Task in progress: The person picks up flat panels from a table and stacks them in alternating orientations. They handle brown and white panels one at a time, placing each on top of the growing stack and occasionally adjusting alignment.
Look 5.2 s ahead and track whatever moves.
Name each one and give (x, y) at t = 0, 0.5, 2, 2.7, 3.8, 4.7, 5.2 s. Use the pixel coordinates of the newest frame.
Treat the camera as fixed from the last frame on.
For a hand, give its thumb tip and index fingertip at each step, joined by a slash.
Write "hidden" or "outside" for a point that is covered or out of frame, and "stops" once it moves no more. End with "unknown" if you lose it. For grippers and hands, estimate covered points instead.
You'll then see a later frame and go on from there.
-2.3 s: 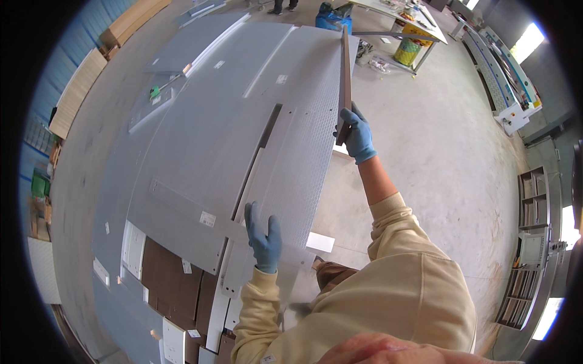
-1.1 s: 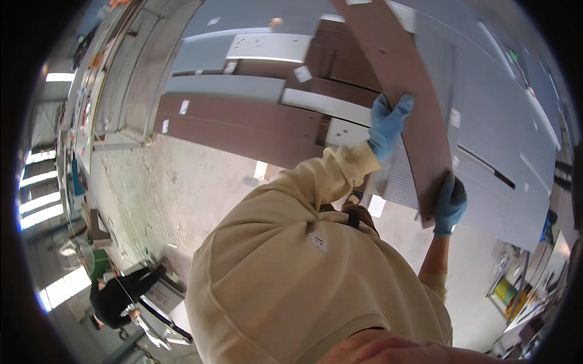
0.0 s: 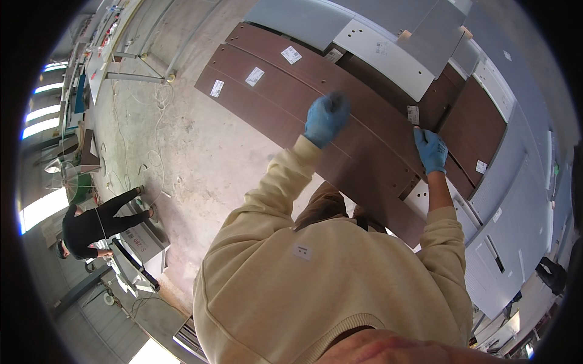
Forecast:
long brown panel: (332, 79) (332, 81) (336, 85) (348, 98) (350, 91) stops
narrow light gray strip panel: (496, 217) (496, 217) (496, 217) (496, 217) (496, 217) (501, 211) (488, 191)
left hand: (346, 104)/(343, 97) (327, 84)/(309, 60) (332, 91)/(309, 66) (329, 94)/(308, 70) (318, 86)/(301, 64) (474, 210)/(470, 191) (483, 214)/(479, 211)
right hand: (416, 128)/(421, 138) (413, 125)/(420, 134) (375, 117)/(385, 100) (373, 121)/(384, 105) (405, 203)/(422, 193) (462, 257)/(473, 258) (439, 254)/(455, 254)

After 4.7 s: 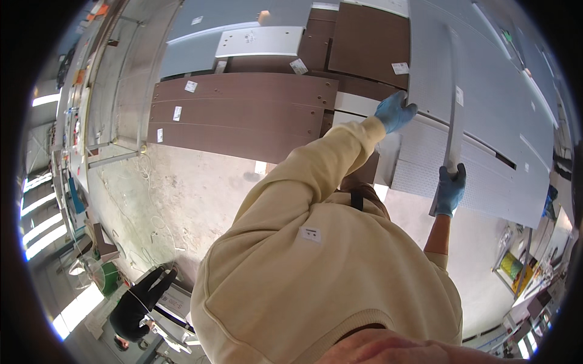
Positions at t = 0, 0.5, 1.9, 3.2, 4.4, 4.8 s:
narrow light gray strip panel: (457, 98) (424, 85) (441, 103) (382, 50) (380, 45) (387, 48)
left hand: (415, 110)/(404, 97) (428, 108)/(426, 110) (381, 174)/(382, 172) (369, 75)/(370, 76) (372, 79)/(366, 78) (377, 80)/(372, 79)
right hand: (443, 169)/(459, 165) (409, 178)/(430, 169) (410, 160)/(430, 159) (381, 129)/(391, 117) (356, 158)/(369, 141) (357, 156)/(370, 142)

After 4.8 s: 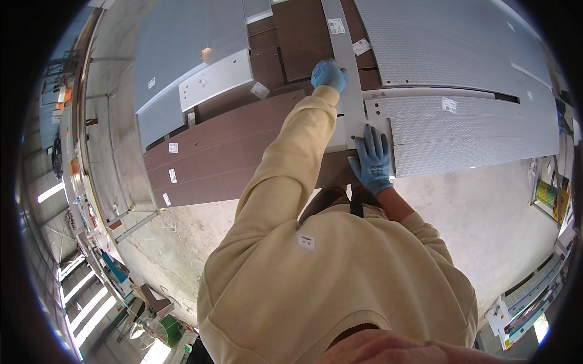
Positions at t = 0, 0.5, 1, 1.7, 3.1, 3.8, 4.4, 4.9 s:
left hand: (342, 69)/(337, 69) (340, 66)/(334, 71) (354, 56)/(328, 47) (355, 60)/(329, 45) (336, 95)/(328, 96) (346, 113)/(337, 111) (345, 116)/(334, 108) (446, 238)/(456, 220)
right hand: (351, 156)/(359, 138) (351, 153)/(361, 136) (344, 144)/(363, 122) (344, 144)/(360, 121) (360, 154)/(371, 139) (363, 153)/(374, 138) (401, 178)/(412, 168) (439, 216)/(445, 211)

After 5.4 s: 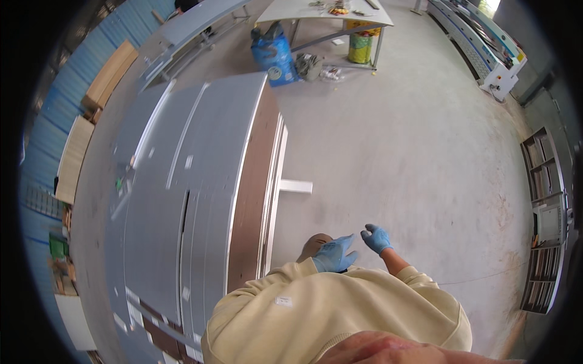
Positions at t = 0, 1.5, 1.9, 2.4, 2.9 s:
left hand: (353, 252)/(353, 234) (420, 38)/(419, 39) (426, 28)/(425, 30) (417, 15)/(418, 17) outside
right hand: (362, 232)/(367, 226) (423, 69)/(425, 74) (440, 82)/(441, 88) (423, 28)/(424, 31) (425, 36)/(427, 39)

